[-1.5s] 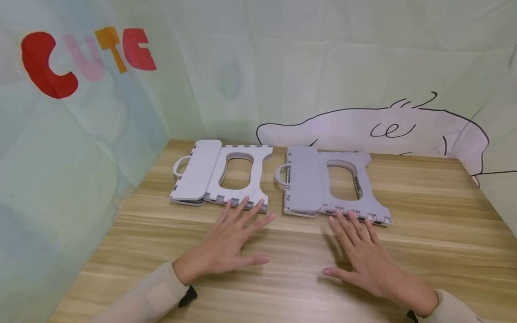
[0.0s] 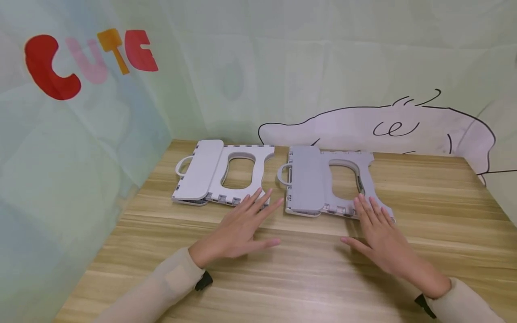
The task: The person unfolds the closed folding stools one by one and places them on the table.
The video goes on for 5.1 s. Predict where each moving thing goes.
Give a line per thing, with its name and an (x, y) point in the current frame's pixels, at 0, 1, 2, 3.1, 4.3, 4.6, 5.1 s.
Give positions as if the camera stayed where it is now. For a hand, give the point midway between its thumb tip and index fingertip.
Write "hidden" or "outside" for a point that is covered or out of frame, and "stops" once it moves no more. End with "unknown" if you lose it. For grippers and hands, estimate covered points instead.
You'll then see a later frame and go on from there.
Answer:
grey plastic folding stool: (333, 183) (333, 183) (333, 183) (332, 183) (332, 177) (336, 175) (342, 170)
left hand: (271, 218) (277, 197) (273, 172) (278, 168) (277, 156) (281, 150) (290, 142)

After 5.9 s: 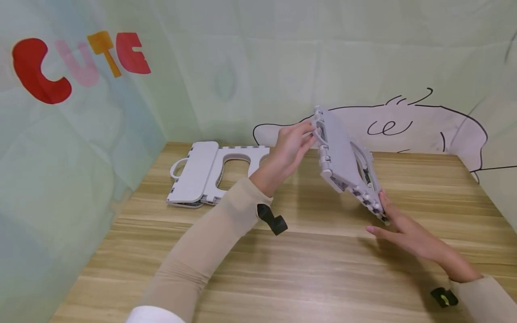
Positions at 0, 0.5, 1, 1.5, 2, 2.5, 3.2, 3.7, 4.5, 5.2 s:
grey plastic folding stool: (349, 164) (358, 162) (365, 159) (374, 158) (381, 156) (390, 154) (403, 153) (409, 153) (416, 154) (417, 154)
left hand: (304, 125) (321, 117) (336, 110) (348, 107) (360, 103) (376, 100) (400, 96) (415, 96) (435, 100) (435, 102)
right hand: (363, 205) (369, 204) (372, 203) (374, 203) (376, 204) (378, 206) (381, 206) (384, 207) (386, 208) (395, 199)

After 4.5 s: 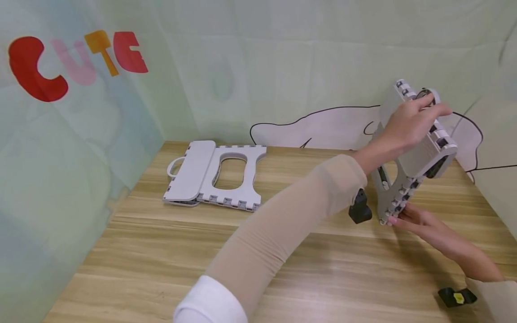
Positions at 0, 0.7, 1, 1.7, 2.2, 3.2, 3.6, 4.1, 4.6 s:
left hand: (428, 99) (428, 102) (428, 103) (419, 101) (398, 105) (382, 169) (389, 183) (387, 192) (387, 192)
right hand: (381, 207) (390, 198) (394, 189) stops

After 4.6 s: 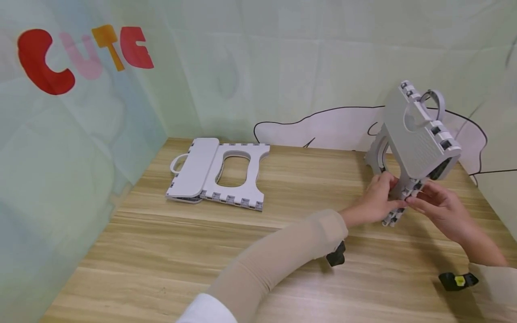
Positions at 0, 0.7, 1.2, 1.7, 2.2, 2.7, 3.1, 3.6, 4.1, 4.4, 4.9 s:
grey plastic folding stool: (413, 152) (411, 152) (409, 152) (406, 152) (402, 152) (398, 153) (396, 153) (393, 154) (389, 154) (388, 154) (385, 155)
left hand: (390, 193) (388, 193) (384, 193) (380, 192) (374, 191) (368, 190) (365, 189) (360, 189) (355, 189) (353, 189) (349, 189)

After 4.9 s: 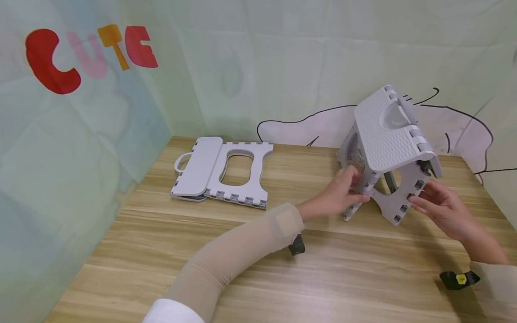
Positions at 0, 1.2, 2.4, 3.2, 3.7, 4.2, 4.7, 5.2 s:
grey plastic folding stool: (389, 153) (384, 155) (379, 156) stops

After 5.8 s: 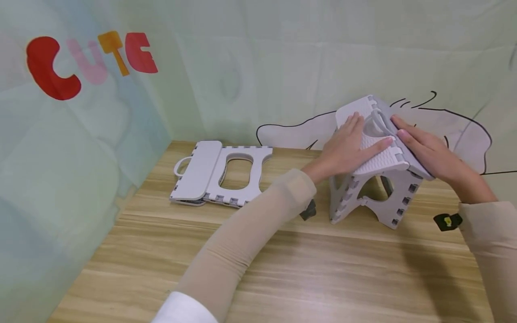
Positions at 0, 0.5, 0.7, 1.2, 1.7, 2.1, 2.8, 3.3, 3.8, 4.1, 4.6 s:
right hand: (385, 126) (384, 126) (383, 126) (382, 128) (381, 130) (380, 131) (377, 134) unknown

